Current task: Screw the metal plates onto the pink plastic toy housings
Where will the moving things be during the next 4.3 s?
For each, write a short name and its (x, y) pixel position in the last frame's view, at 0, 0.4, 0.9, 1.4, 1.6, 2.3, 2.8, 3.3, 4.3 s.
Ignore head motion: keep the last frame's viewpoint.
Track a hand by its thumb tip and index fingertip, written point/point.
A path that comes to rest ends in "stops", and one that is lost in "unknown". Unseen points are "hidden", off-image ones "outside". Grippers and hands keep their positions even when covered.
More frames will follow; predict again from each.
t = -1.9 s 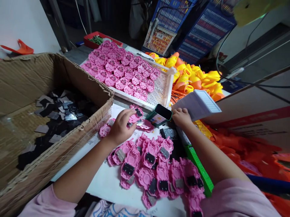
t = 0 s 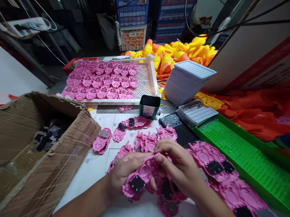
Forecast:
pink toy housing with black plate: (140, 178) (138, 182) (141, 183) (127, 156) (118, 134) (122, 106) (147, 163) (142, 167) (149, 176)
left hand: (147, 158)/(162, 166) (150, 165)/(158, 159) (148, 166)/(152, 155) (129, 149)/(130, 135) (123, 120)/(119, 115) (130, 109)/(124, 105) (154, 149)/(151, 141) (145, 143)/(153, 140) (143, 137)/(152, 149)
right hand: (157, 154)/(157, 156) (156, 162)/(150, 163) (158, 163)/(153, 164) (164, 161)/(159, 150) (164, 162)/(158, 153) (161, 158)/(156, 152) (164, 158)/(162, 153) (161, 160)/(162, 156) (152, 157)/(155, 154)

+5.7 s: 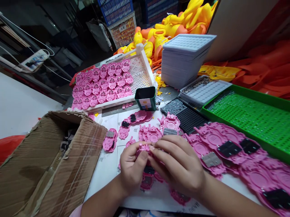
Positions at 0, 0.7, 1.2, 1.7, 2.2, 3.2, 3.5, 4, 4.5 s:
pink toy housing with black plate: (146, 160) (148, 163) (140, 168) (141, 170) (143, 170) (143, 170) (144, 168) (144, 167) (140, 168)
left hand: (144, 150)/(149, 143) (147, 148)/(150, 153) (139, 143)/(144, 149) (141, 146)/(145, 154) (144, 148)/(147, 156) (139, 148)/(145, 157) (144, 148)/(146, 153) (140, 143)/(149, 146) (138, 141)/(146, 146)
right hand: (151, 154)/(150, 152) (152, 156)/(151, 154) (153, 159)/(149, 151) (152, 165)/(147, 157) (152, 169)/(149, 160) (157, 172)/(149, 164) (157, 167)/(149, 157) (155, 162)/(148, 152) (152, 163)/(145, 152)

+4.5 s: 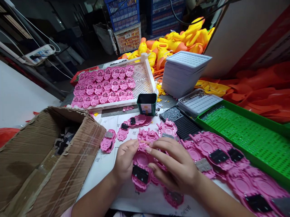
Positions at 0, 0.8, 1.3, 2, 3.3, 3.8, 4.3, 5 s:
pink toy housing with black plate: (141, 167) (123, 137) (113, 156) (104, 177) (106, 174) stops
pink toy housing with silver plate: (108, 140) (108, 140) (108, 140) (108, 140) (108, 140) (102, 143) (103, 147) (108, 167)
left hand: (142, 141)/(148, 147) (114, 123)/(118, 121) (106, 139)/(107, 140) (106, 165)/(107, 159) (106, 145)/(104, 138) (100, 152)/(93, 144) (102, 161)/(83, 157) (101, 159)/(99, 154)

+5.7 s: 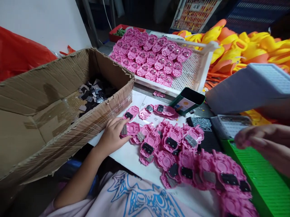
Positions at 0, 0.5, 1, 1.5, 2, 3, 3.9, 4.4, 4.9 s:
pink toy housing with silver plate: (130, 130) (137, 126) (163, 137) (164, 154) (167, 158) (174, 166) (169, 159) (165, 151) (160, 143)
left hand: (128, 134)/(128, 120) (151, 128)/(140, 117) (182, 134)/(181, 126) (181, 140)/(192, 140) (189, 152)/(188, 150) (184, 161)/(199, 158) (173, 152)/(192, 159) (178, 146)/(193, 155) (171, 136)/(186, 147)

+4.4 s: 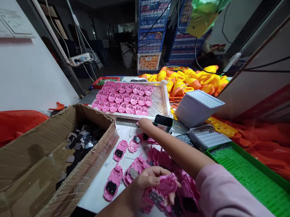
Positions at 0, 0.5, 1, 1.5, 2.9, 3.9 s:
pink toy housing with silver plate: (161, 188) (155, 183) (147, 176) (153, 172) (158, 175) (157, 176)
left hand: (160, 180)/(177, 185) (152, 172)/(169, 178) (138, 161)/(157, 167) (152, 159)/(158, 153) (158, 164)/(159, 167) (157, 161)/(154, 168)

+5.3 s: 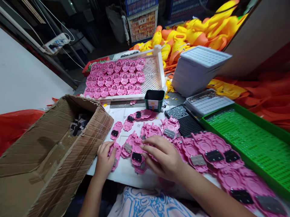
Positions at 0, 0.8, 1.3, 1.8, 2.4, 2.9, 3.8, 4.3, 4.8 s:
pink toy housing with black plate: (116, 130) (117, 128) (114, 139) (114, 136) (115, 139) (134, 157) (148, 168) (138, 167) (122, 147)
left hand: (115, 147)/(115, 143) (118, 133)/(115, 131) (112, 143)/(107, 132) (112, 141)/(106, 130) (114, 142)/(105, 132) (131, 167)/(120, 149) (144, 174)/(143, 162) (127, 162)/(140, 145) (114, 143)/(121, 131)
right hand: (146, 153)/(142, 150) (185, 114)/(185, 117) (174, 98)/(174, 94) (176, 101)/(175, 97) (172, 100)/(175, 99) (146, 149)/(147, 147) (155, 150)/(158, 156) (139, 145)/(144, 152) (124, 109)/(129, 112)

